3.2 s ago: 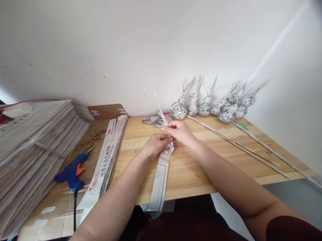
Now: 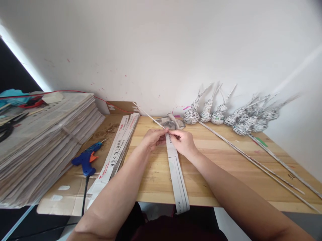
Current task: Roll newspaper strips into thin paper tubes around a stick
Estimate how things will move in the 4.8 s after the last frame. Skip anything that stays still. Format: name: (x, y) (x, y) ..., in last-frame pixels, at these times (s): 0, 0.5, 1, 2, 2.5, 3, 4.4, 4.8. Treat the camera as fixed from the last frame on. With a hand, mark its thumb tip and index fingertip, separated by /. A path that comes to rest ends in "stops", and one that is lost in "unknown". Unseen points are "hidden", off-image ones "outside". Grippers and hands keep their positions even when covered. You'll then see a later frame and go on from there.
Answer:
partly rolled newspaper strip tube: (170, 141) (169, 140) (168, 141) (167, 141) (167, 141) (168, 142) (179, 149) (179, 148)
left hand: (169, 129)/(168, 132) (169, 125)/(166, 131) (169, 126)/(167, 133) (170, 129)/(167, 135) (170, 129)/(167, 133) (172, 129)/(168, 134) (184, 145)/(181, 146) (184, 146)/(182, 144)
right hand: (171, 135)/(165, 131) (169, 133)/(168, 130) (168, 132)/(168, 133) (169, 135)/(168, 139) (169, 138)/(172, 144) (170, 136)/(171, 138) (178, 130)/(175, 134) (176, 125)/(175, 134)

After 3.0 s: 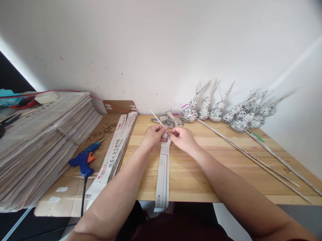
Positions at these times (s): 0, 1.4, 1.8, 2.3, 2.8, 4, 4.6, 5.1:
partly rolled newspaper strip tube: (166, 140) (178, 147) (178, 146) (179, 147) (179, 151) (183, 152) (182, 150) (181, 150)
left hand: (170, 127)/(166, 132) (182, 142)/(180, 144) (183, 144)/(180, 142) (182, 146)/(181, 141) (180, 147)/(180, 143) (187, 153)/(186, 148) (187, 148)/(186, 147) (187, 148)/(186, 148)
right hand: (169, 134)/(170, 136) (176, 128)/(174, 132) (174, 123)/(173, 132) (175, 122)/(174, 132) (174, 124)/(175, 133) (178, 134)/(174, 139) (177, 131)/(176, 134) (175, 130)/(178, 133)

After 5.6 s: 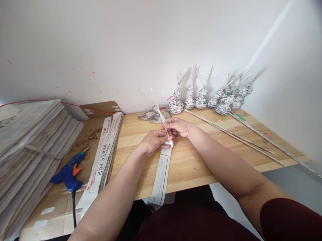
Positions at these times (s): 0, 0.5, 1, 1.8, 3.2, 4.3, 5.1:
left hand: (175, 138)/(174, 139) (173, 136)/(173, 137) (170, 134)/(169, 136) (170, 135)/(169, 136) (168, 135)/(171, 134) (171, 136)/(174, 137) (173, 139)/(175, 140)
right hand: (162, 125)/(163, 129) (163, 127)/(161, 131) (163, 117)/(164, 118) (166, 119)/(168, 122) (159, 125)/(154, 129) (162, 125)/(159, 129) (161, 122)/(164, 127)

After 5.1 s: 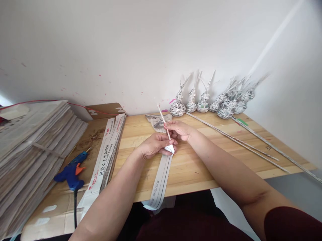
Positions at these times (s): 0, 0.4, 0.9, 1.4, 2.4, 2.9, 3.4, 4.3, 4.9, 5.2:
left hand: (175, 142)/(177, 143) (175, 142)/(177, 144) (175, 143)/(177, 145) (176, 143)/(178, 145) (175, 143)/(178, 146) (176, 142)/(177, 146) (175, 143)/(177, 147) (176, 142)/(177, 147) (177, 143)/(178, 149) (178, 145)/(179, 150)

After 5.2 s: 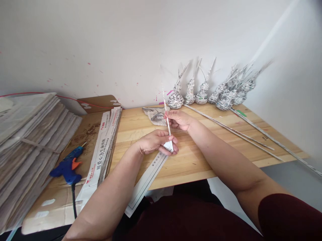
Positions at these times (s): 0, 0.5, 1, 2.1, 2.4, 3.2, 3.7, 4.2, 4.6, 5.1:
partly rolled newspaper strip tube: (170, 143) (170, 144) (170, 143) (171, 144) (170, 137) (162, 119) (203, 89) (187, 111) (175, 120) (172, 122)
left hand: (176, 137)/(177, 143) (177, 138)/(178, 144) (176, 139)/(178, 143) (176, 142)/(180, 146) (174, 139)/(178, 143) (150, 146)/(151, 140) (158, 131)/(161, 134) (148, 104)/(150, 106) (141, 109)/(142, 110) (141, 110)/(142, 111)
right hand: (164, 113)/(165, 118) (163, 115)/(166, 118) (164, 114)/(164, 119) (167, 116)/(165, 120) (166, 122)/(162, 125) (155, 122)/(158, 124) (167, 102)/(166, 105) (161, 109)/(158, 108) (157, 113)/(151, 119) (158, 121)/(158, 121)

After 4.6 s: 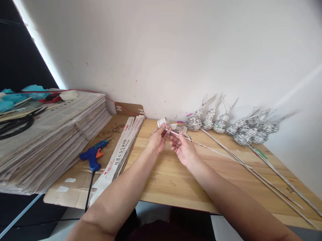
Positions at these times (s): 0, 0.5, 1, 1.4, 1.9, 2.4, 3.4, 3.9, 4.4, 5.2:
partly rolled newspaper strip tube: (194, 142) (190, 142) (184, 143) (180, 140) (183, 142) (181, 143) (184, 143) stops
right hand: (179, 131)/(172, 134) (177, 137)/(176, 138) (176, 140)/(176, 140) (177, 139)/(177, 141) (176, 140)/(177, 140) (177, 137)/(175, 147) (175, 139)/(175, 141) (175, 139)/(176, 140) (177, 137)/(177, 144) (177, 137)/(177, 146)

